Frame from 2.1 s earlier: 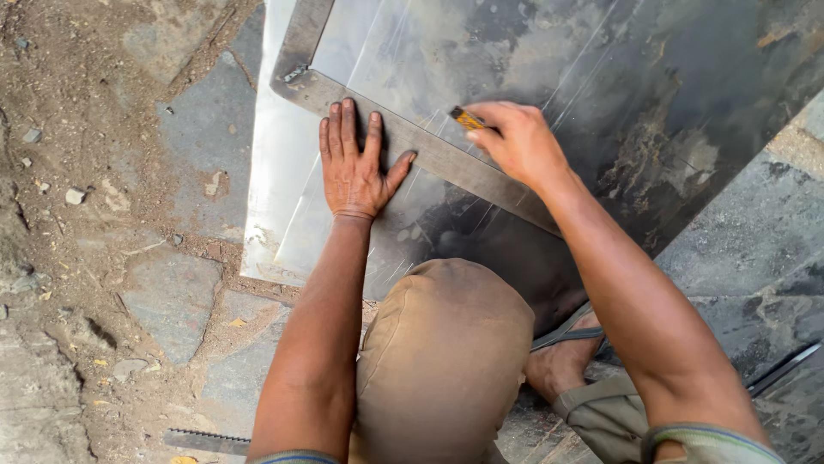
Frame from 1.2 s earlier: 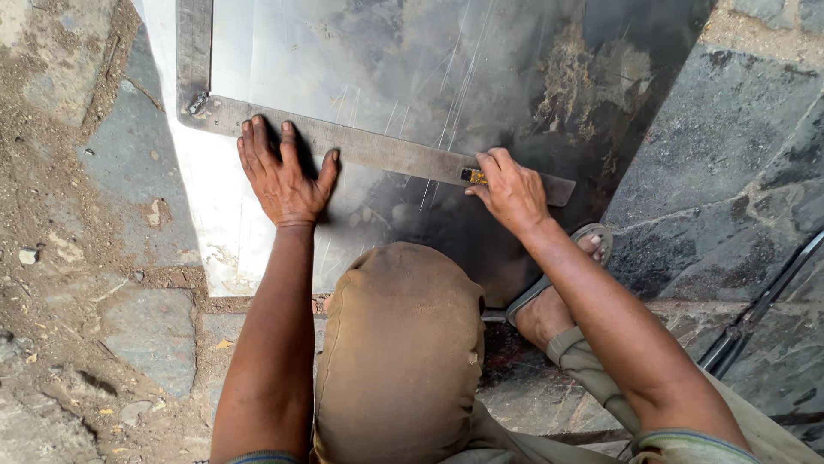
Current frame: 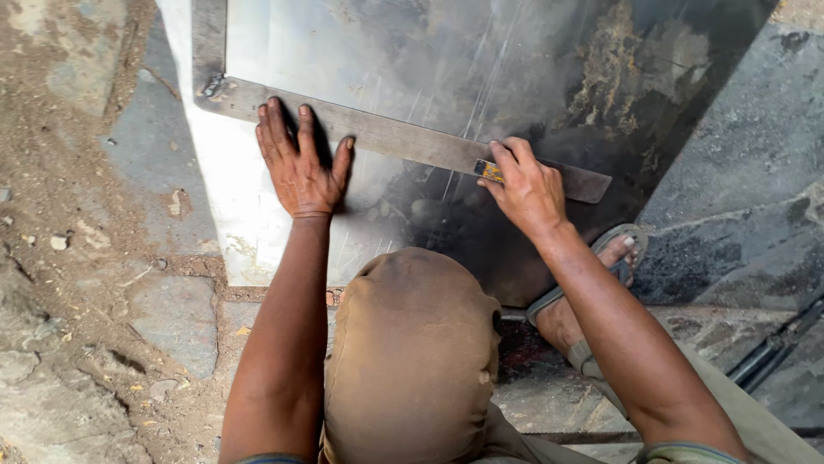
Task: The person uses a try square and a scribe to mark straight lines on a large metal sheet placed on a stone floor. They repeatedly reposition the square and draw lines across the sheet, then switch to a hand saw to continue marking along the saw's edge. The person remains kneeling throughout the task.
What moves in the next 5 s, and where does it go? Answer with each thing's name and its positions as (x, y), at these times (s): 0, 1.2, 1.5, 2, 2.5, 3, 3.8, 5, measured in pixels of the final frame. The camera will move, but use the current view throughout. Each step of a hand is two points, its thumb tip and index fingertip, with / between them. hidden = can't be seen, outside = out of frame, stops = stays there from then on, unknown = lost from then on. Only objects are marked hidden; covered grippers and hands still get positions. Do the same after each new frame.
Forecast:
L-shaped steel try square: (376, 134) (350, 126) (333, 131) (368, 130) (375, 132) (367, 225) (370, 187) (376, 104)
yellow-handled scribe blade: (492, 171) (346, 86) (386, 105) (447, 133) (501, 158) (498, 187) (494, 229) (495, 152)
left hand: (350, 136)/(304, 101) (350, 139)/(304, 106) (351, 138)/(307, 104) (352, 134)/(306, 101) (348, 140)/(303, 109) (345, 228)/(304, 201) (342, 190)/(302, 159) (341, 104)/(300, 85)
right hand: (483, 184)/(495, 145) (356, 92)/(346, 70) (328, 94)/(298, 77) (437, 129)/(398, 109) (490, 182)/(506, 144) (464, 270)/(487, 231) (477, 237)/(498, 210) (481, 162)/(501, 125)

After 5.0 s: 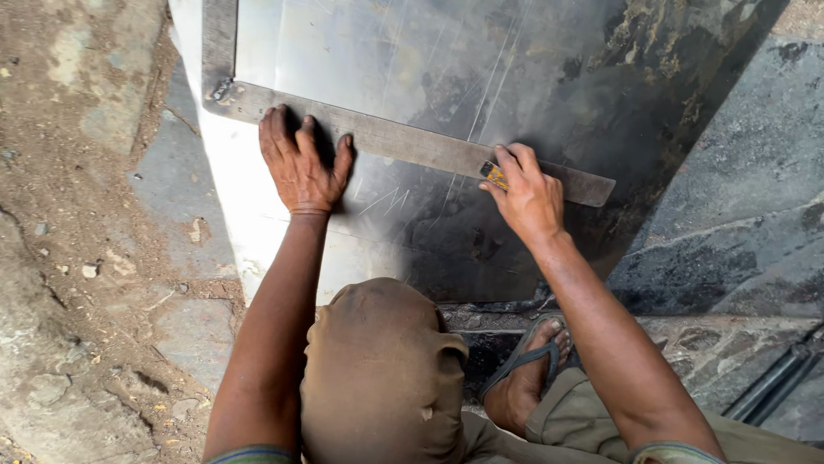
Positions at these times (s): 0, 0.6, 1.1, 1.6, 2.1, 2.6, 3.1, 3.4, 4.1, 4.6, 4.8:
L-shaped steel try square: (380, 135) (380, 139) (383, 138) (398, 149) (393, 142) (381, 137) (369, 133) (393, 139) (391, 151) stops
yellow-handled scribe blade: (496, 175) (493, 179) (494, 172) (494, 175) (496, 173) (435, 107) (488, 132) (521, 148) (504, 181) stops
left hand: (347, 137)/(307, 121) (346, 135)/(307, 120) (346, 136)/(307, 120) (375, 149)/(334, 118) (379, 143)/(337, 112) (376, 142)/(338, 115) (376, 140)/(338, 112) (377, 139)/(337, 110) (375, 155)/(337, 124) stops
right hand: (483, 186)/(501, 150) (478, 186)/(497, 152) (480, 182)/(497, 150) (481, 187)/(497, 156) (479, 183)/(495, 152) (431, 112)/(426, 85) (432, 132)/(389, 112) (535, 159)/(526, 135) (491, 195)/(507, 162) stops

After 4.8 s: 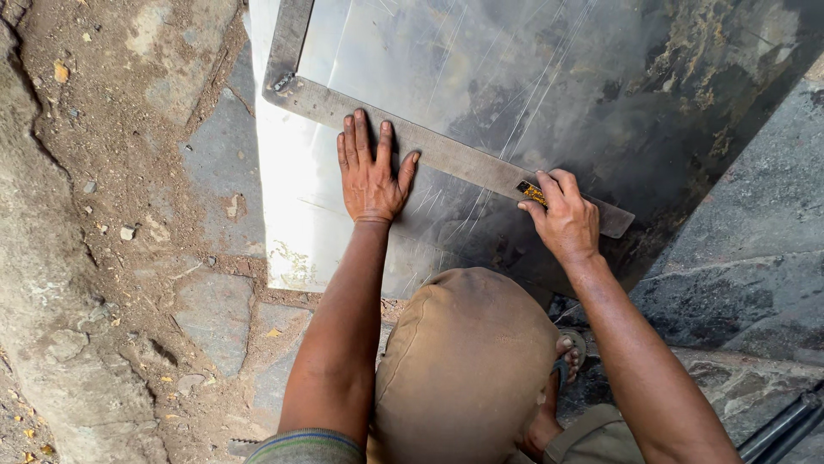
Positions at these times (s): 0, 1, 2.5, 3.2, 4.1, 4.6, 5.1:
L-shaped steel try square: (431, 150) (433, 148) (438, 177) (396, 96) (413, 81) (401, 92) (465, 157)
yellow-handled scribe blade: (534, 193) (534, 192) (822, 316) outside outside outside outside
left hand: (416, 152)/(385, 121) (417, 151)/(385, 120) (421, 193)/(399, 145) (410, 120)/(374, 128) (419, 135)/(382, 131) (417, 133)/(372, 134) (468, 177)/(431, 203)
right hand: (520, 204)/(541, 175) (519, 204)/(540, 173) outside outside outside outside outside

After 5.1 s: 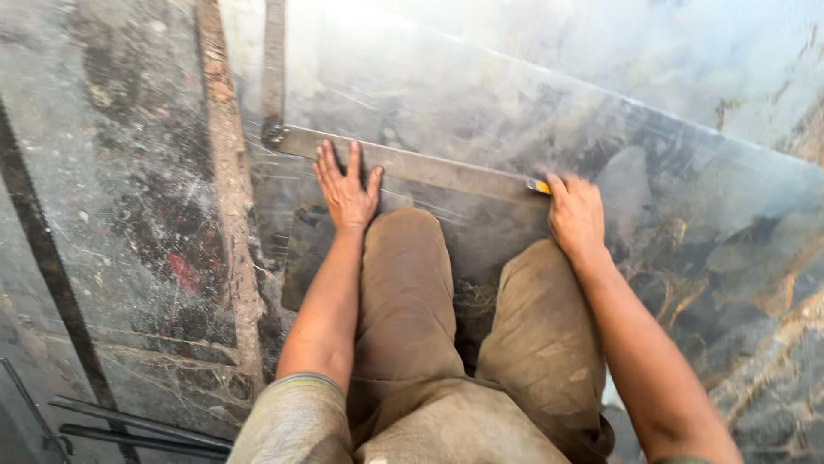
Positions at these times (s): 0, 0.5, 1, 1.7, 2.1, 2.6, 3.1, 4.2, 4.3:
L-shaped steel try square: (397, 164) (415, 128) (417, 127) (417, 126) (423, 125) (419, 127) (414, 125) (413, 126) (412, 137)
yellow-handled scribe blade: (541, 187) (545, 184) (537, 185) (543, 180) (542, 176) (540, 180) hidden (534, 165) (531, 173)
left hand: (380, 168)/(353, 138) (389, 125)/(363, 95) (393, 126)/(363, 95) (395, 129)/(363, 96) (400, 127)/(359, 96) (414, 134)/(378, 100) (414, 134)/(381, 102) (411, 138)/(378, 108) (409, 141)/(376, 112)
right hand: (554, 198)/(546, 174) (535, 183)/(551, 152) (534, 189)/(542, 151) (533, 185)/(544, 149) (532, 178)/(545, 144) (529, 181)/(542, 150) (519, 147)/(530, 136) (528, 186)/(548, 150) (526, 189)/(544, 155)

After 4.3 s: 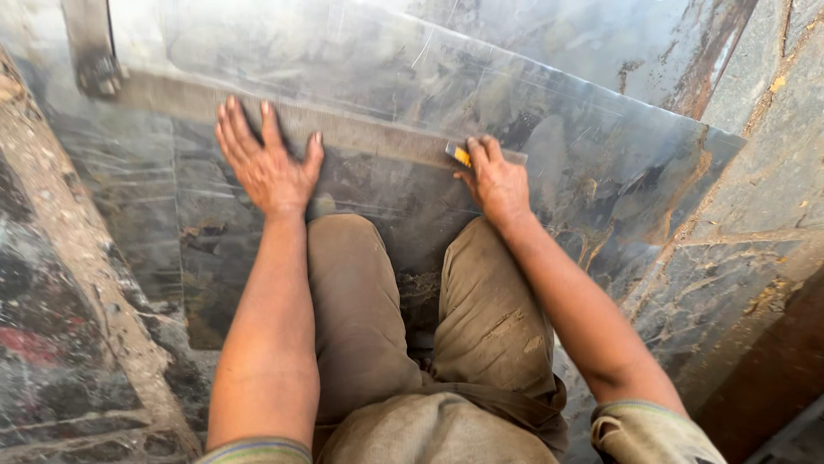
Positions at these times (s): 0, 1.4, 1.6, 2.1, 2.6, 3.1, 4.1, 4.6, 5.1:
L-shaped steel try square: (319, 126) (318, 121) (320, 123) (315, 123) (212, 97) (315, 121) (305, 160) stops
yellow-handled scribe blade: (461, 156) (457, 156) (459, 153) (367, 122) (259, 86) (330, 120) (444, 175) stops
left hand: (315, 130)/(265, 96) (316, 134)/(265, 97) (319, 133)/(268, 97) (317, 137)/(266, 97) (322, 136)/(269, 97) (321, 130)/(269, 95) (315, 170)/(266, 138) stops
right hand: (457, 175)/(472, 135) (452, 175)/(461, 140) (453, 175)/(462, 140) (451, 152)/(469, 125) (293, 94)/(289, 87) (470, 168)/(483, 133) (450, 205)/(455, 173) (449, 205)/(456, 178) (446, 204)/(452, 172)

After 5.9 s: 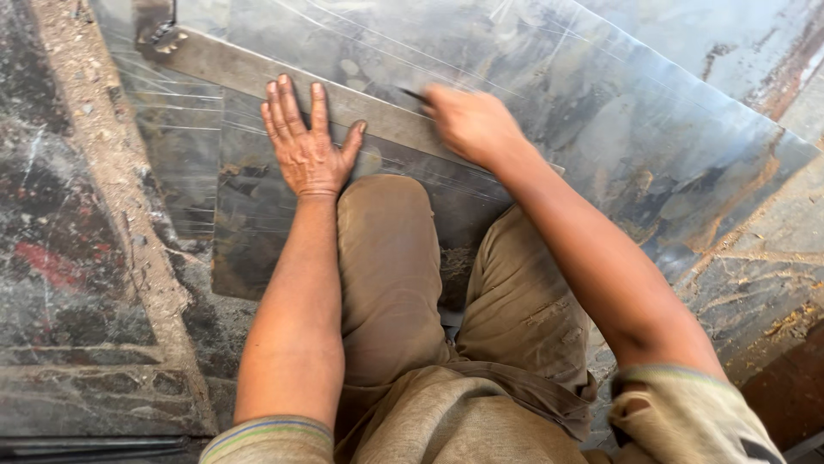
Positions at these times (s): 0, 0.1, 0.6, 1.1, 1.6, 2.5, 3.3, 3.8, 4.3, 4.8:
L-shaped steel try square: (363, 112) (352, 111) (358, 108) (357, 123) (357, 121) (351, 119) (364, 119) (364, 123) (405, 123) outside
yellow-handled scribe blade: (417, 97) (349, 85) (423, 121) (491, 154) (491, 156) (514, 140) (541, 146) (440, 148) (466, 115) hidden
left hand: (362, 122)/(318, 80) (363, 123)/(319, 81) (361, 122)/(316, 80) (358, 133)/(314, 95) (356, 131)/(309, 91) (358, 130)/(313, 92) (365, 129)/(319, 89) (304, 140)/(287, 71) (336, 139)/(319, 79) outside
right hand: (433, 111)/(437, 106) (393, 101)/(383, 85) (516, 161)/(527, 137) (498, 184)/(513, 165) (495, 186)/(510, 166) (512, 153)/(520, 139) (566, 168)/(563, 158) (456, 171)/(467, 146) (474, 140)/(488, 120) (565, 149)/(595, 141)

